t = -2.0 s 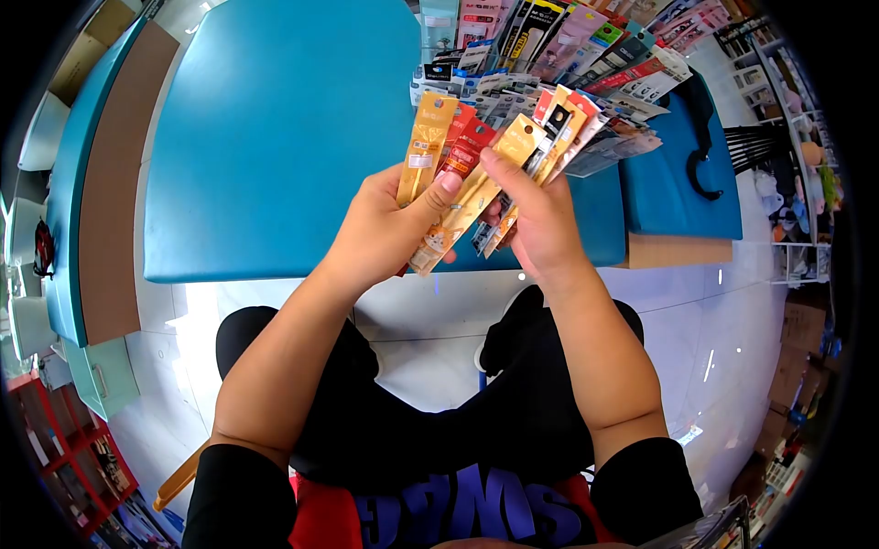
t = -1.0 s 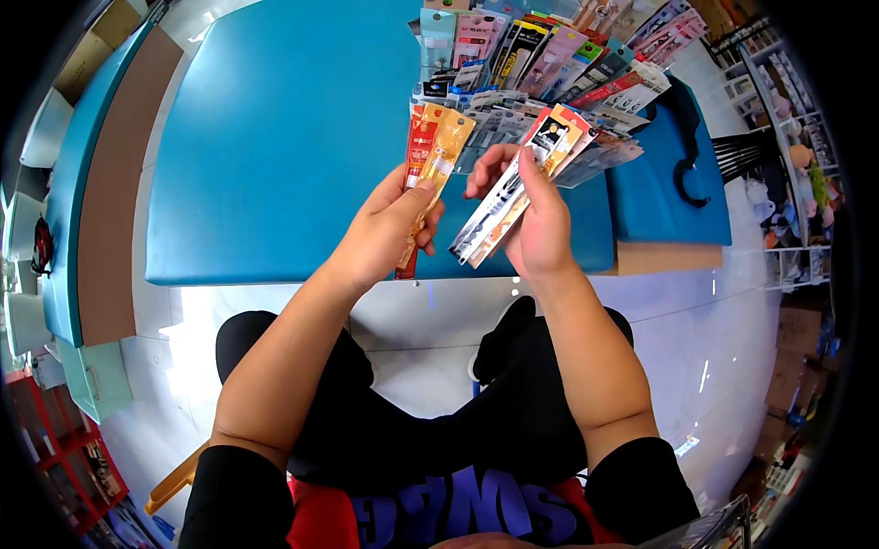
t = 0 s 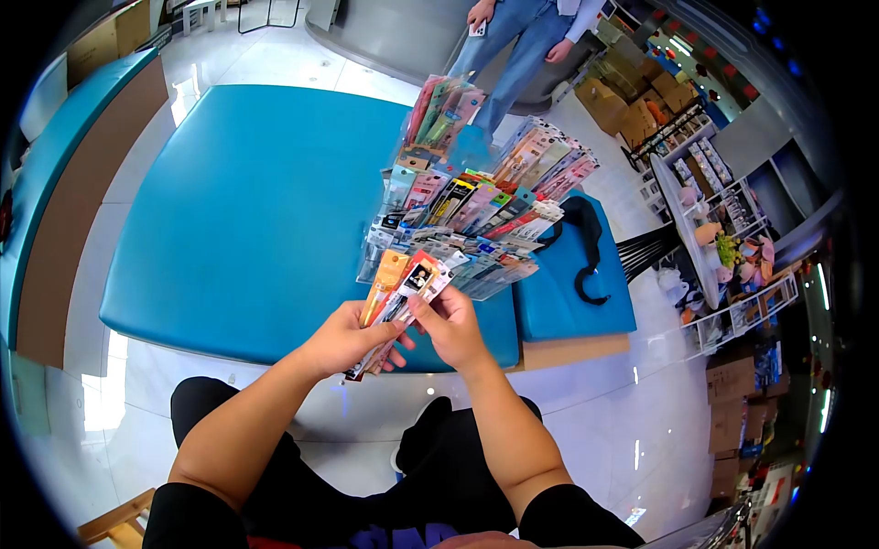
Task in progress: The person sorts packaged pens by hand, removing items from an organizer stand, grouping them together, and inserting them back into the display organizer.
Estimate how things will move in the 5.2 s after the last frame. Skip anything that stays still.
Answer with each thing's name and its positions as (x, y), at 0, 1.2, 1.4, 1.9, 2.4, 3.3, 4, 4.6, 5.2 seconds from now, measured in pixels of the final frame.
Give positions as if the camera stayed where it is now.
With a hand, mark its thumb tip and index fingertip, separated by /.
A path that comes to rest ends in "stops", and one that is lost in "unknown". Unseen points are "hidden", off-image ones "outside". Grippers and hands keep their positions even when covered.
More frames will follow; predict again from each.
bunch of red and yellow pen packs: (393, 302) (384, 277) (382, 278) (368, 256) (379, 257) (380, 258) (372, 274) (364, 268) (372, 264)
red pen pack: hidden (424, 288) (426, 292) (530, 103) (467, 125) (471, 125) (459, 122) stops
yellow pen pack: hidden hidden hidden hidden hidden hidden hidden (419, 256) (499, 123)
black and white pen pack: (393, 314) (385, 280) (382, 283) (365, 261) (378, 262) (378, 263) (367, 279) (361, 274) (368, 272)
left hand: (407, 325)/(406, 327) (391, 308)/(394, 307) (391, 307)/(394, 302) (380, 281)/(385, 277) (389, 285)/(393, 279) (391, 286)/(397, 281) (389, 287)/(407, 284) (385, 277)/(401, 275) (387, 280)/(400, 280)
right hand: (413, 298)/(407, 290) (435, 281)/(431, 278) (438, 284)/(438, 278) (566, 88)/(566, 78) (477, 115)/(489, 111) (488, 120)/(489, 115) (398, 250)/(406, 250) (431, 232)/(430, 231) (509, 105)/(514, 102)

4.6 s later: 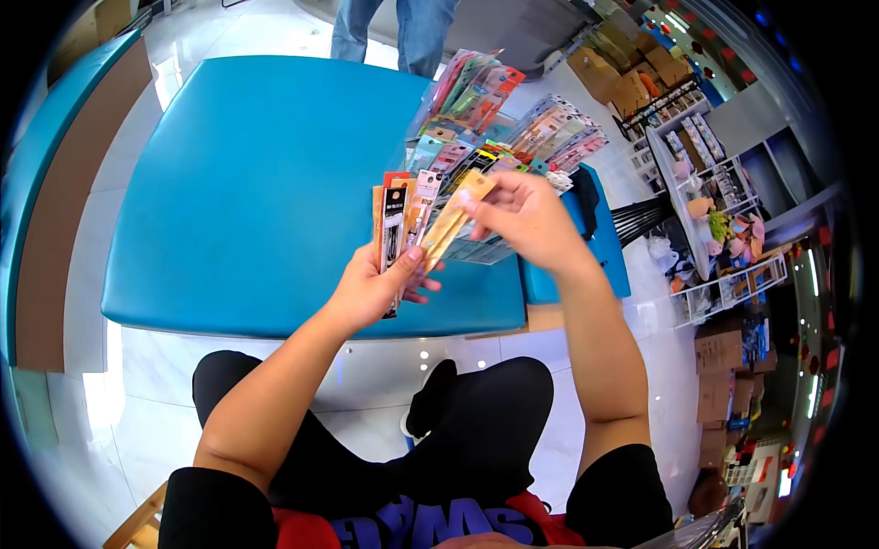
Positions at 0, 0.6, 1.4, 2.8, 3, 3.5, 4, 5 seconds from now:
bunch of red and yellow pen packs: (394, 236) (400, 232) (401, 233) (403, 238) (406, 239) (404, 229) (412, 234) (445, 261)
yellow pen pack: (450, 224) (519, 98) (515, 110) stops
white and orange pen pack: (420, 220) (421, 222) (422, 222) (449, 224) (455, 227) (542, 92) hidden hidden
black and white pen pack: (391, 243) (396, 240) (397, 240) (400, 247) (404, 249) (400, 235) (415, 232) (434, 258)
left hand: (419, 245)/(429, 242) (418, 248)/(426, 247) (419, 249)/(427, 248) (430, 252)/(441, 252) (430, 256)/(439, 257) (427, 252)/(430, 251) (422, 251)/(429, 248) (448, 258)/(454, 258)
right hand: (467, 202)/(463, 201) (535, 84)/(537, 80) (526, 95)/(530, 94) (467, 210)/(461, 206) (472, 216)/(466, 209) (575, 79)/(569, 72) (534, 82)/(547, 53) (747, 502)/(747, 509)

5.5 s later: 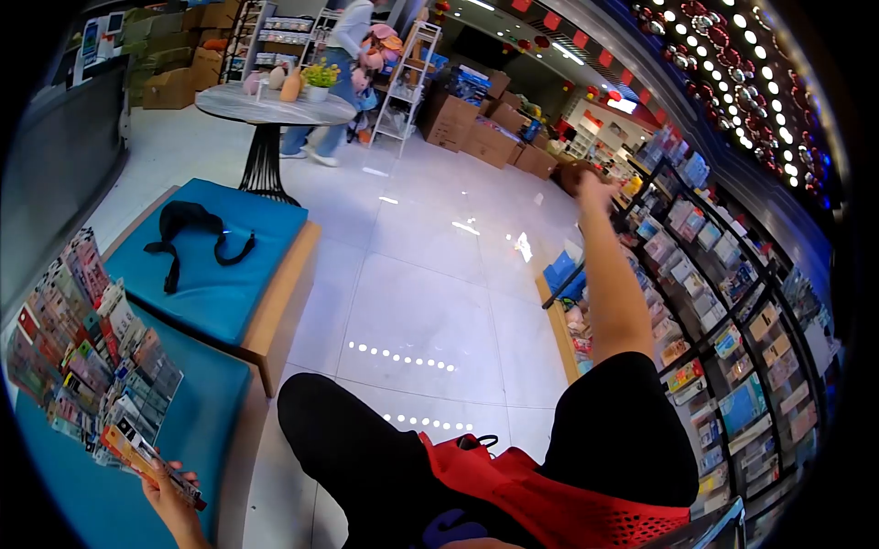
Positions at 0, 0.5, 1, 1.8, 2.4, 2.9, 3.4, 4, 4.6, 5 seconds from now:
bunch of red and yellow pen packs: (147, 463) (141, 490) (115, 488) (114, 471) (108, 478) (98, 484) (97, 487) (94, 471) (102, 476) (102, 473)
black and white pen pack: (150, 460) (152, 481) (108, 445) (60, 395) (31, 354) (31, 354) (31, 354) hidden hidden hidden
yellow pen pack: hidden hidden (119, 483) (114, 467) (84, 446) (33, 366) (28, 363) (28, 363) (28, 363) hidden
red pen pack with clear window: hidden hidden hidden hidden hidden (76, 430) (72, 431) (21, 318) (24, 375) hidden
yellow pen pack: hidden hidden hidden hidden (98, 478) (90, 484) (87, 487) (87, 475) (76, 459) (31, 330)
orange-red pen pack: hidden hidden (116, 489) (113, 470) (106, 475) (96, 483) (93, 485) (94, 465) (103, 468) (103, 464)
left hand: (151, 458)/(155, 449) (156, 489)/(153, 479) (125, 493)/(131, 480) (117, 474)/(132, 464) (111, 474)/(123, 462) (101, 478)/(109, 469) (98, 480)/(105, 469) (102, 481)/(105, 464) (104, 478)/(104, 458) (108, 478)/(115, 474)
right hand: (582, 168)/(599, 167) (143, 492)/(135, 470) (75, 425)/(80, 421) (31, 379)/(16, 348) (69, 423)/(72, 420) (21, 309)/(24, 309) unknown

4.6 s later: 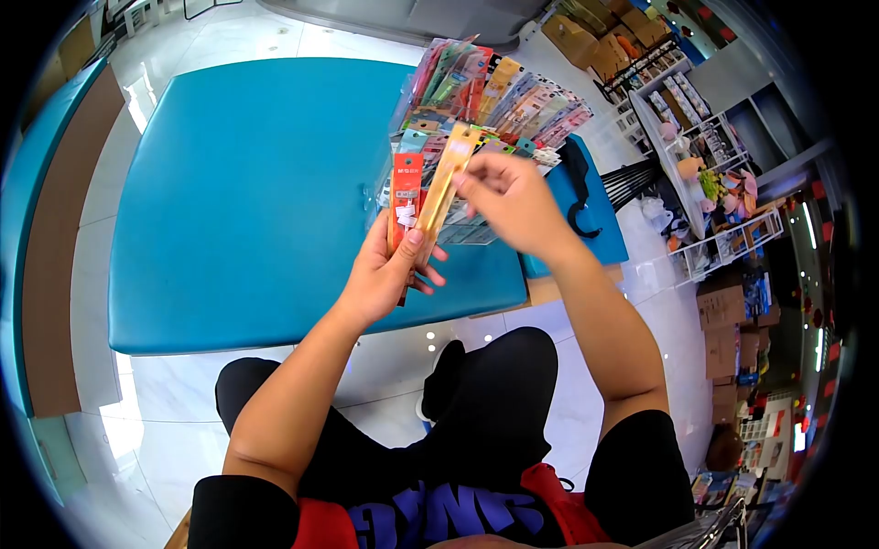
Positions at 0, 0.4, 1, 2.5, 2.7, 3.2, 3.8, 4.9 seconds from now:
yellow pen pack: (444, 189) (504, 81) (497, 82) hidden hidden hidden hidden hidden
orange-red pen pack: (405, 213) (402, 209) (541, 90) (485, 83) hidden hidden hidden hidden
yellow pen pack: hidden hidden (386, 212) (526, 67) (497, 79) (497, 79) hidden hidden
dark red pen pack: hidden hidden (404, 234) (448, 226) (446, 223) (567, 82) (485, 73) hidden
left hand: (418, 225)/(421, 212) (409, 226)/(410, 230) (404, 223)/(405, 221) (449, 220)/(455, 213) (448, 218)/(451, 211) (441, 216)/(442, 211) (449, 280)/(447, 282) (669, 308)/(657, 307)
right hand: (455, 177)/(454, 182) (520, 77)/(525, 74) (549, 80)/(539, 91) (545, 46)/(543, 40) (545, 61)/(556, 51) (609, 63)/(601, 55) (511, 64)/(508, 48) (792, 449)/(789, 448)

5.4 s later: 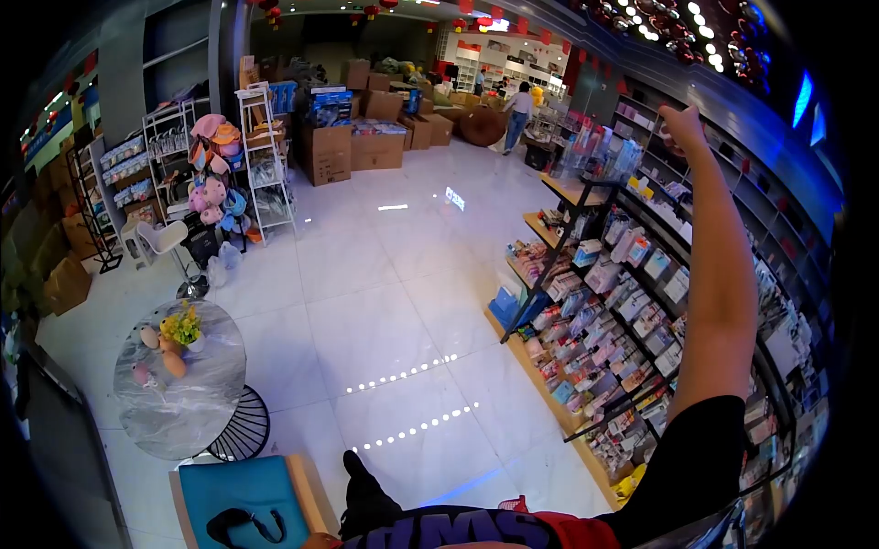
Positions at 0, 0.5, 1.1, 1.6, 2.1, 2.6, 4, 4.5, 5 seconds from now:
left hand: (336, 523)/(336, 523) (278, 425)/(279, 428) (306, 375)/(306, 381) (349, 437)/(351, 443) (509, 472)/(509, 473) (526, 517)/(523, 515) unknown
right hand: (658, 109)/(688, 104) (499, 270)/(509, 279) (491, 318)/(498, 332) (391, 244)/(393, 247) (384, 319)/(392, 315) (309, 419)/(318, 411) outside outside outside

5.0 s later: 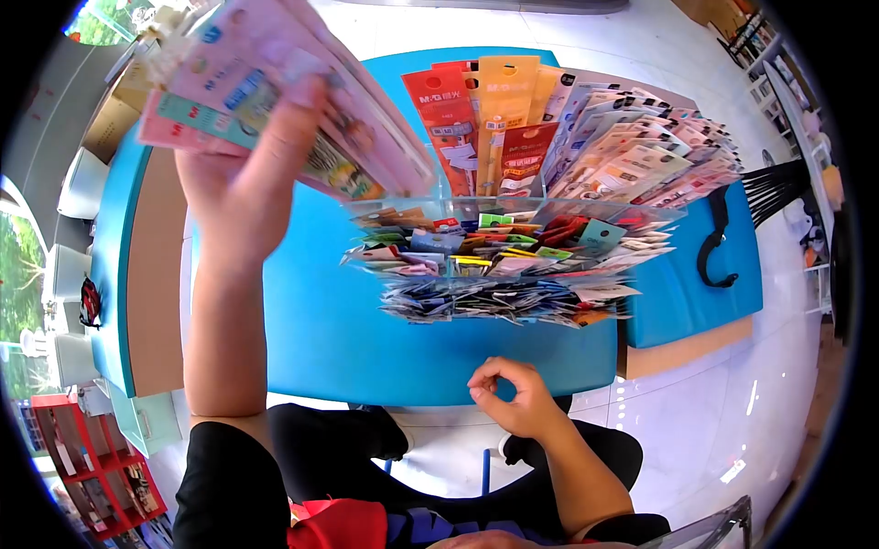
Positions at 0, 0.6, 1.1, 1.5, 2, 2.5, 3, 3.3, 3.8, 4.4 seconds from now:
bunch of pink and green pen packs: (288, 110) (410, 405) (437, 407) (410, 411) (319, 370) (307, 325) (298, 319) (298, 324) (297, 331) (295, 337)
pink pen pack: hidden hidden (453, 411) (430, 418) (357, 376) (327, 307) (327, 308) (326, 312) (326, 312) hidden
white pen pack with barcode: hidden hidden hidden hidden (369, 376) (348, 327) (336, 318) (333, 312) (329, 311) (314, 309)
green cartoon pen pack: hidden hidden hidden (420, 417) (334, 367) (319, 322) (310, 314) (310, 319) (311, 325) (332, 319)
left hand: (303, 87)/(284, 51) (414, 382)/(422, 367) (447, 400)/(459, 390) (412, 407)/(423, 393) (319, 363)/(333, 348) (308, 313)/(317, 304) (297, 305)/(302, 298) (296, 310)/(302, 301) (294, 316)/(302, 306) (295, 320)/(301, 310)
right hand: (472, 392)/(474, 386) (462, 432)/(463, 355) (442, 411)/(454, 368) (427, 409)/(429, 389) (360, 365)/(353, 367) (341, 313)/(350, 314) (348, 340)/(359, 334) (348, 333)/(362, 336) (336, 324)/(349, 317) (333, 335)/(341, 319)

